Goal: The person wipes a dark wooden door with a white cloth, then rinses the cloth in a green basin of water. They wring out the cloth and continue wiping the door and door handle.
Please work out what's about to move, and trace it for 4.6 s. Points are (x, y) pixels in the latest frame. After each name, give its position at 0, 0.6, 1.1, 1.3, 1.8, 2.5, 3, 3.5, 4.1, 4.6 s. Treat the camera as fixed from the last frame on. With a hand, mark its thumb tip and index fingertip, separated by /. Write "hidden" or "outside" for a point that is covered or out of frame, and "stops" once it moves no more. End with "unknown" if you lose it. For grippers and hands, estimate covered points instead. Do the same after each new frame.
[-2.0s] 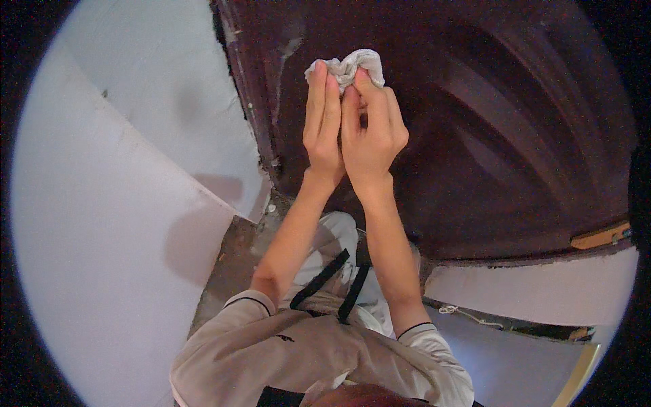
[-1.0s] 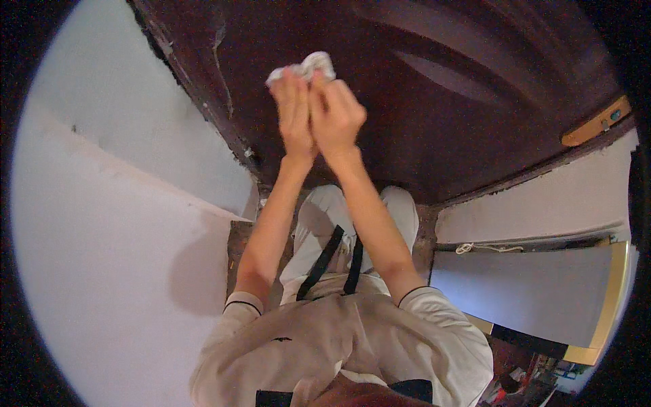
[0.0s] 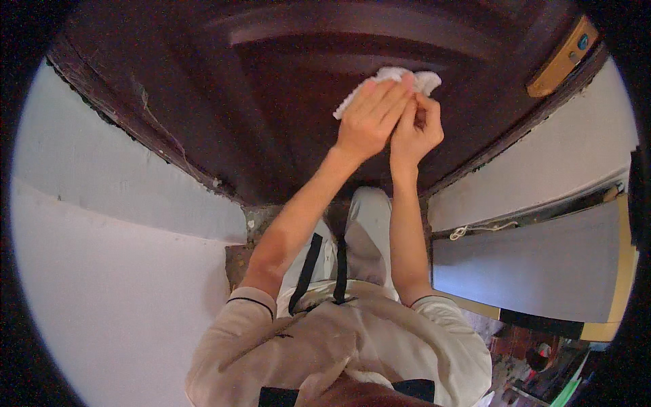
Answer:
white cleaning cloth: (392, 83) (354, 71) (371, 134) (367, 124) (308, 134) (412, 103) (450, 111) (462, 136) (438, 143) (388, 142)
left hand: (396, 108)/(403, 86) (360, 99)/(353, 71) (372, 146)/(380, 132) (365, 142)/(374, 126) (315, 150)/(304, 135) (413, 130)/(412, 108) (444, 129)/(453, 113) (456, 154)/(470, 141) (429, 161)/(443, 145) (383, 168)/(390, 148)
right hand: (405, 98)/(406, 95) (365, 92)/(370, 85) (389, 140)/(391, 138) (382, 132)/(388, 126) (321, 144)/(326, 140) (427, 121)/(433, 117) (459, 126)/(463, 124) (470, 150)/(470, 151) (440, 154)/(443, 154) (391, 152)/(398, 144)

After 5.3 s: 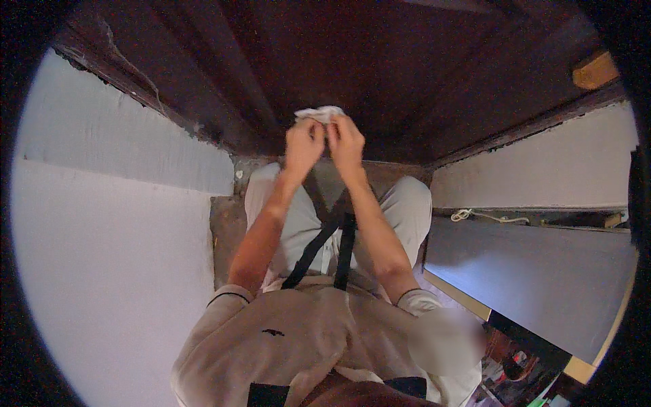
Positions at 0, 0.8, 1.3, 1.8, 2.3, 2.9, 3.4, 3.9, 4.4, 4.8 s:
white cleaning cloth: (320, 114) (334, 116) (270, 99) (256, 108) (227, 115) (295, 124) (372, 130) (423, 118) (453, 118) (463, 122)
left hand: (319, 124)/(319, 126) (328, 124)/(326, 125) (267, 110)/(263, 111) (255, 117)/(253, 120) (226, 119)/(229, 123) (296, 131)/(294, 130) (368, 137)/(366, 134) (422, 125)/(417, 126) (455, 125)/(450, 125) (465, 128)/(458, 128)
right hand: (331, 124)/(334, 119) (340, 122)/(345, 119) (279, 110)/(280, 104) (261, 114)/(259, 108) (236, 123)/(233, 116) (305, 134)/(306, 128) (377, 140)/(379, 135) (428, 131)/(435, 125) (453, 134)/(459, 127) (465, 135)/(472, 129)

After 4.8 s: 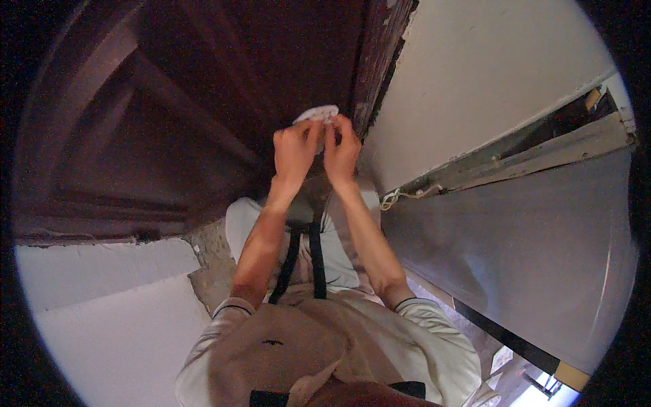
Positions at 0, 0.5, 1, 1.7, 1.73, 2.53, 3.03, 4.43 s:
white cleaning cloth: (318, 115) (333, 116) (289, 144) (227, 189) (223, 190) (200, 217) (239, 198) (340, 142)
left hand: (317, 122)/(315, 125) (331, 127)/(327, 128) (288, 153)/(287, 152) (220, 195)/(221, 192) (216, 197)/(218, 195) (202, 220)/(203, 217) (238, 201)/(240, 206) (336, 142)/(336, 153)
right hand: (331, 125)/(335, 114) (344, 125)/(346, 117) (298, 157)/(299, 148) (232, 194)/(233, 187) (228, 197)/(229, 189) (210, 227)/(206, 214) (240, 205)/(244, 199) (330, 153)/(347, 139)

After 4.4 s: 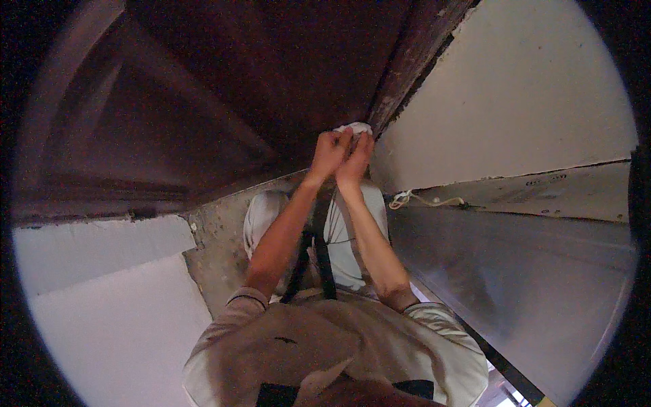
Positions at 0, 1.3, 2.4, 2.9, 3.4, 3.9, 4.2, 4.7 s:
white cleaning cloth: (354, 130) (167, 156) outside outside outside (555, 399) (565, 383) (573, 375)
left hand: (350, 131)/(349, 142) (159, 180)/(176, 185) outside outside outside (556, 400)/(559, 395) (567, 383)/(567, 379) unknown
right hand: (343, 141)/(362, 129) (170, 203)/(159, 170) outside unknown

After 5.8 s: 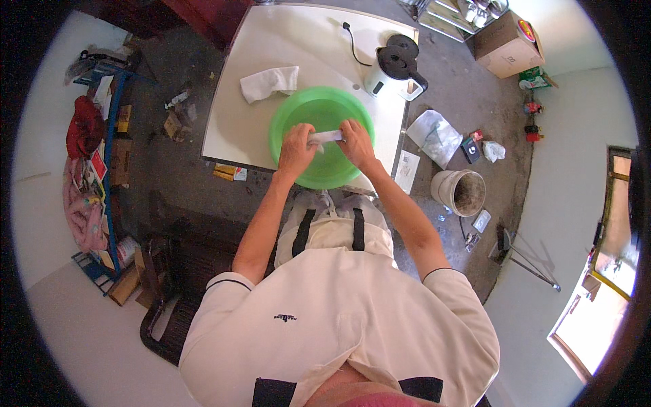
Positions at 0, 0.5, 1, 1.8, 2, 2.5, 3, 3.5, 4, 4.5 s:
white cleaning cloth: (324, 137) (320, 145) (324, 149) (317, 147) (310, 143) (323, 151) stops
left hand: (316, 145)/(311, 133) (312, 170)/(311, 162) (317, 175)/(315, 169) (305, 133)/(317, 135) (305, 133)/(315, 135) (318, 136)/(320, 144) (324, 149)/(324, 142) (323, 156)/(316, 153) (305, 148)/(300, 142) (306, 155)/(302, 154)
right hand: (340, 141)/(342, 131) (328, 160)/(326, 147) (327, 164)/(324, 143) (318, 156)/(314, 152) (316, 158)/(319, 150) (320, 158)/(323, 154) (326, 156)/(331, 139) (328, 153)/(330, 144) (339, 143)/(344, 136) (336, 161)/(338, 153)

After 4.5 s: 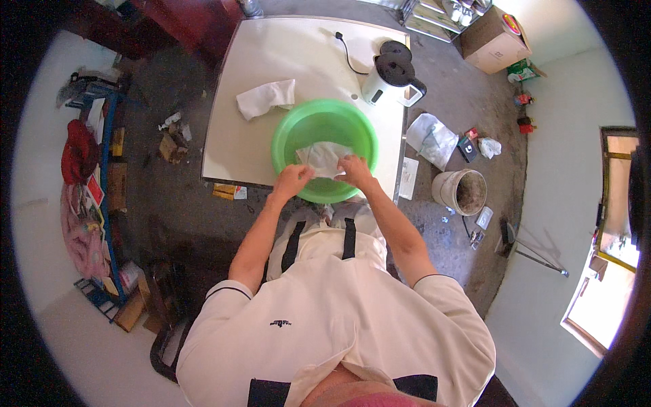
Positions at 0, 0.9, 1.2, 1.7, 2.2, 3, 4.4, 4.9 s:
left hand: (309, 170)/(305, 168) (304, 173)/(304, 171) (301, 151)/(315, 154) (306, 147)/(316, 147) (313, 142)/(320, 149) (299, 149)/(299, 148) (293, 150)/(292, 149) (306, 169)/(308, 171)
right hand: (339, 173)/(341, 165) (332, 163)/(322, 157) (320, 168)/(310, 162) (326, 159)/(330, 156) (321, 156)/(326, 156) (340, 145)/(341, 142) (341, 148)/(352, 144) (320, 169)/(319, 154)

